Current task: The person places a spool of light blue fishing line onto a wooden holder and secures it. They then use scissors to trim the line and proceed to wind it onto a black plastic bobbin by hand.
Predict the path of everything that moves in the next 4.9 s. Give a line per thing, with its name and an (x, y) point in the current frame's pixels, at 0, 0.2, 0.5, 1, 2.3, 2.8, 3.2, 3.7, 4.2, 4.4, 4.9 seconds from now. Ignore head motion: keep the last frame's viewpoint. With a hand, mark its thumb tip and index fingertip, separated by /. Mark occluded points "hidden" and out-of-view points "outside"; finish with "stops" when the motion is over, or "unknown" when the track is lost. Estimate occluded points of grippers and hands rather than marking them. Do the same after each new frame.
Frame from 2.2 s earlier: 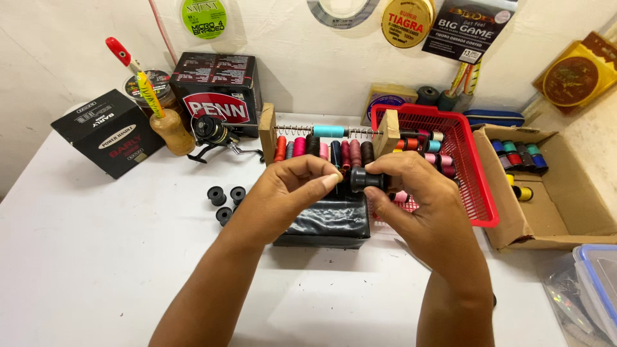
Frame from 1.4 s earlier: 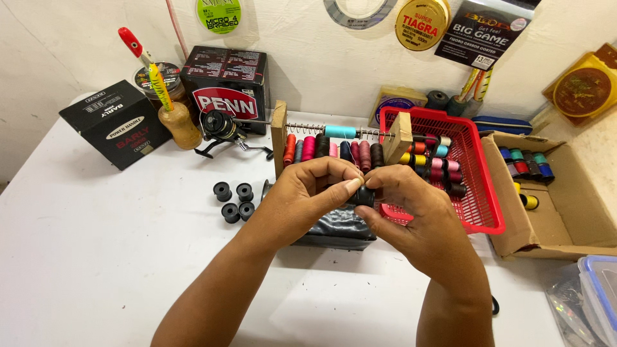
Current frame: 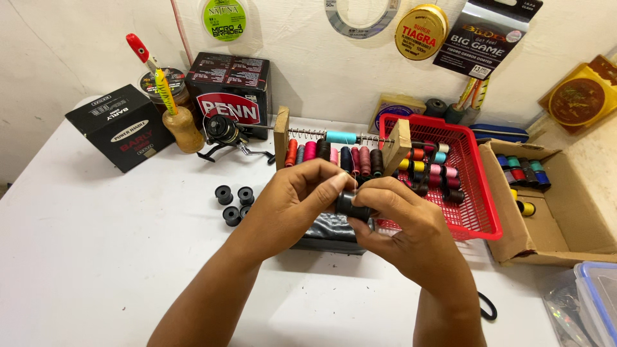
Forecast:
black plastic bobbin: (354, 205) (357, 210) (367, 215) (395, 180) (350, 202) (345, 207) (356, 201) (366, 195) (386, 182) (386, 179) (373, 180)
left hand: (343, 180)/(353, 189) (332, 169)/(336, 181) (344, 199)/(366, 161) (358, 233)/(365, 213) (341, 190)/(340, 190) (337, 175)/(336, 178) (345, 180)/(348, 183) (350, 190)/(353, 196) (362, 215)/(363, 213) (358, 223)/(362, 213) (352, 229)/(357, 219)
right hand: (353, 221)/(357, 204) (355, 224)/(361, 209) (363, 231)/(373, 213) (395, 197)/(407, 178) (344, 218)/(342, 195) (346, 225)/(348, 198) (359, 217)/(362, 192) (368, 210)/(373, 177) (387, 195)/(394, 175) (388, 189)/(395, 170) (372, 190)/(378, 175)

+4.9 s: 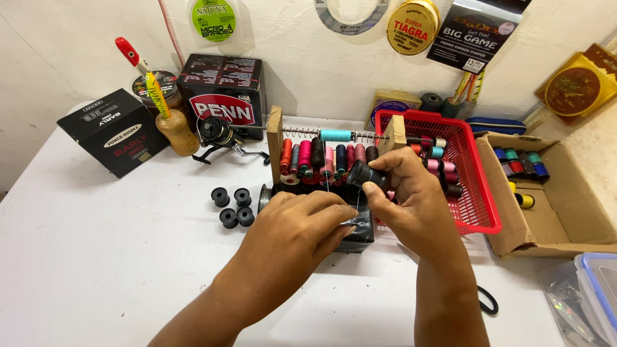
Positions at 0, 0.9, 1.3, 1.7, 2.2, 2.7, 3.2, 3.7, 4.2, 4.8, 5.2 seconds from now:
black plastic bobbin: (367, 177) (350, 196) (346, 200) (338, 206) (343, 219) (383, 183) (378, 177) (359, 189) (352, 197) (345, 205) (342, 214)
left hand: (347, 228)/(352, 218) (336, 196)/(338, 195) (336, 190)/(338, 188) (333, 187)/(331, 189) (339, 189)/(339, 194) (355, 225)/(358, 210) (353, 237)/(356, 220) (346, 222)/(346, 221) (339, 200)/(340, 198) (337, 195)/(338, 194) (336, 195)/(336, 197)
right hand: (367, 188)/(373, 172) (339, 209)/(339, 192) (342, 216)/(343, 195) (338, 224)/(337, 201) (347, 236)/(350, 209) (385, 197)/(393, 175) (378, 188)/(387, 173) (358, 201)/(361, 183) (348, 210)/(349, 194) (346, 221)/(346, 203) (344, 230)/(347, 209)

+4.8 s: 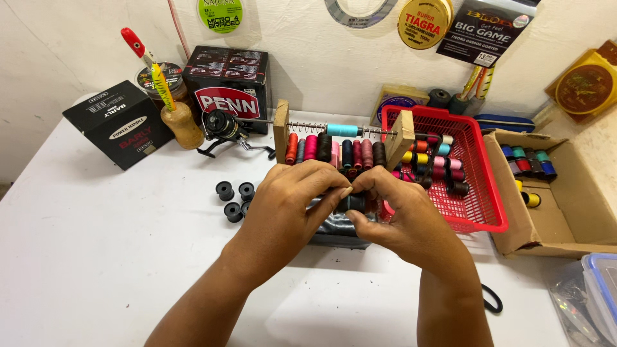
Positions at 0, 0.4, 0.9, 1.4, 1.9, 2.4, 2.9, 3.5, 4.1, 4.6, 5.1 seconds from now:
black plastic bobbin: (352, 201) (349, 210) (373, 207) (392, 184) (377, 184) (365, 191) (356, 201) (350, 206) (345, 211) (365, 199) (377, 172)
left hand: (344, 191)/(345, 190) (344, 191)/(344, 193) (350, 204)/(353, 200) (367, 250)/(359, 247) (366, 254)/(359, 251) (358, 238)/(356, 230) (344, 208)/(342, 210) (343, 198)/(344, 200) (341, 190)/(343, 193) (344, 194)/(345, 200) (355, 207)/(354, 208)
right hand: (352, 217)/(353, 199) (350, 227)/(353, 205) (378, 224)/(385, 200) (393, 197)/(403, 177) (379, 196)/(385, 178) (366, 204)/(369, 186) (350, 216)/(354, 202) (346, 221)/(349, 203) (345, 229)/(350, 207) (368, 216)/(374, 193) (385, 176)/(391, 167)

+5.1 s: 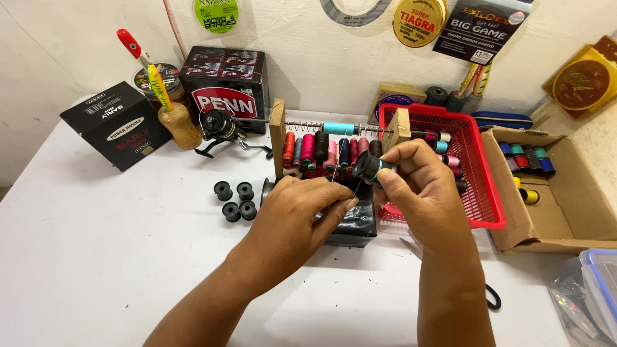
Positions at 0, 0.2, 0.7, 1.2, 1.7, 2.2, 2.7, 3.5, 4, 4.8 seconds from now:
black plastic bobbin: (374, 170) (372, 168) (356, 177) (352, 174) (359, 179) (359, 181) (370, 173) (366, 194) (365, 229) (447, 209)
left hand: (352, 204)/(351, 205) (351, 203)/(351, 185) (353, 199)/(339, 163) (347, 188)/(337, 160) (352, 192)/(343, 169) (353, 193)/(345, 167) (358, 207)/(343, 159) (329, 212)/(328, 212) (334, 199)/(331, 198) (356, 266)/(360, 231)
right hand: (382, 174)/(388, 165) (376, 178)/(385, 165) (353, 182)/(346, 151) (346, 180)/(340, 154) (349, 183)/(343, 153) (351, 185)/(346, 157) (368, 180)/(364, 152) (372, 211)/(364, 180) (377, 248)/(369, 218) (464, 231)/(473, 190)

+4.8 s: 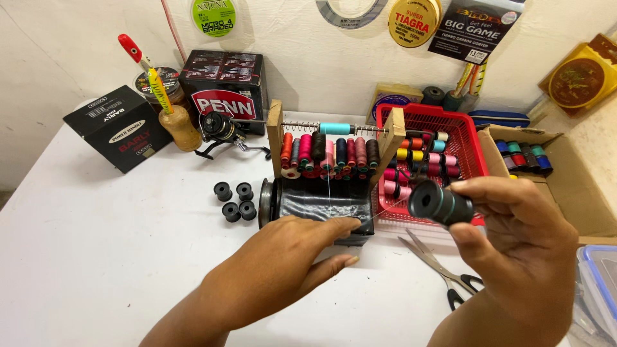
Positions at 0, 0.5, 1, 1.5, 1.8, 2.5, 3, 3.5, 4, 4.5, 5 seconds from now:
black plastic bobbin: (441, 204) (410, 186) (363, 227) (377, 246) (415, 190) (362, 230) (390, 240) (391, 190) (355, 233) (410, 208) (358, 216)
left hand: (352, 261)/(357, 227) (348, 274)/(345, 266) (330, 222)/(330, 219) (346, 209)/(344, 208) (356, 234)/(351, 232) (335, 214)/(334, 210) (347, 220)/(344, 217) (346, 250)/(344, 244) (336, 207)/(333, 204) (347, 230)/(348, 226) (333, 228)/(329, 226)
right hand: (456, 226)/(466, 186) (418, 204)/(424, 176) (374, 248)/(372, 220) (388, 265)/(389, 227) (423, 216)/(441, 180) (371, 252)/(372, 223) (405, 264)/(408, 222) (400, 211)/(405, 184) (366, 255)/(366, 230) (425, 233)/(424, 198) (366, 235)/(367, 213)

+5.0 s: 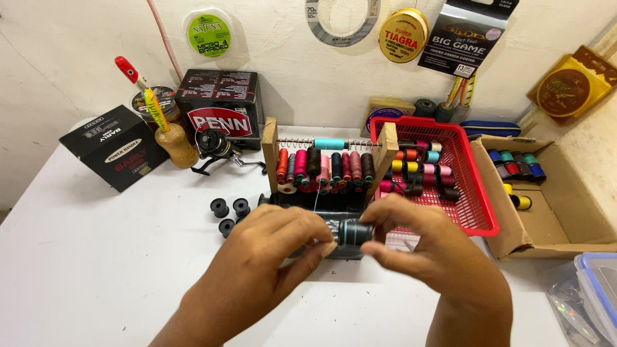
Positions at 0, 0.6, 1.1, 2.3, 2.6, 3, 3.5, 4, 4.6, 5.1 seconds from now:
black plastic bobbin: (355, 232) (384, 259) (370, 209) (371, 208) (349, 245) (370, 251) (387, 196) (354, 228) (411, 241) (400, 191)
left hand: (329, 247)/(326, 245) (338, 235)/(338, 230) (341, 271)/(338, 265) (343, 266)/(339, 262) (324, 229)/(322, 229) (337, 227)/(334, 226) (342, 267)/(338, 262) (325, 223)/(321, 220) (341, 228)/(337, 225) (346, 274)/(343, 270)
right hand: (364, 251)/(364, 228) (407, 281)/(400, 237) (379, 227)/(380, 207) (380, 224)/(384, 204) (359, 263)/(361, 242) (386, 270)/(382, 233) (392, 218)/(399, 188) (366, 244)/(359, 222) (429, 260)/(433, 225) (408, 205)/(415, 182)

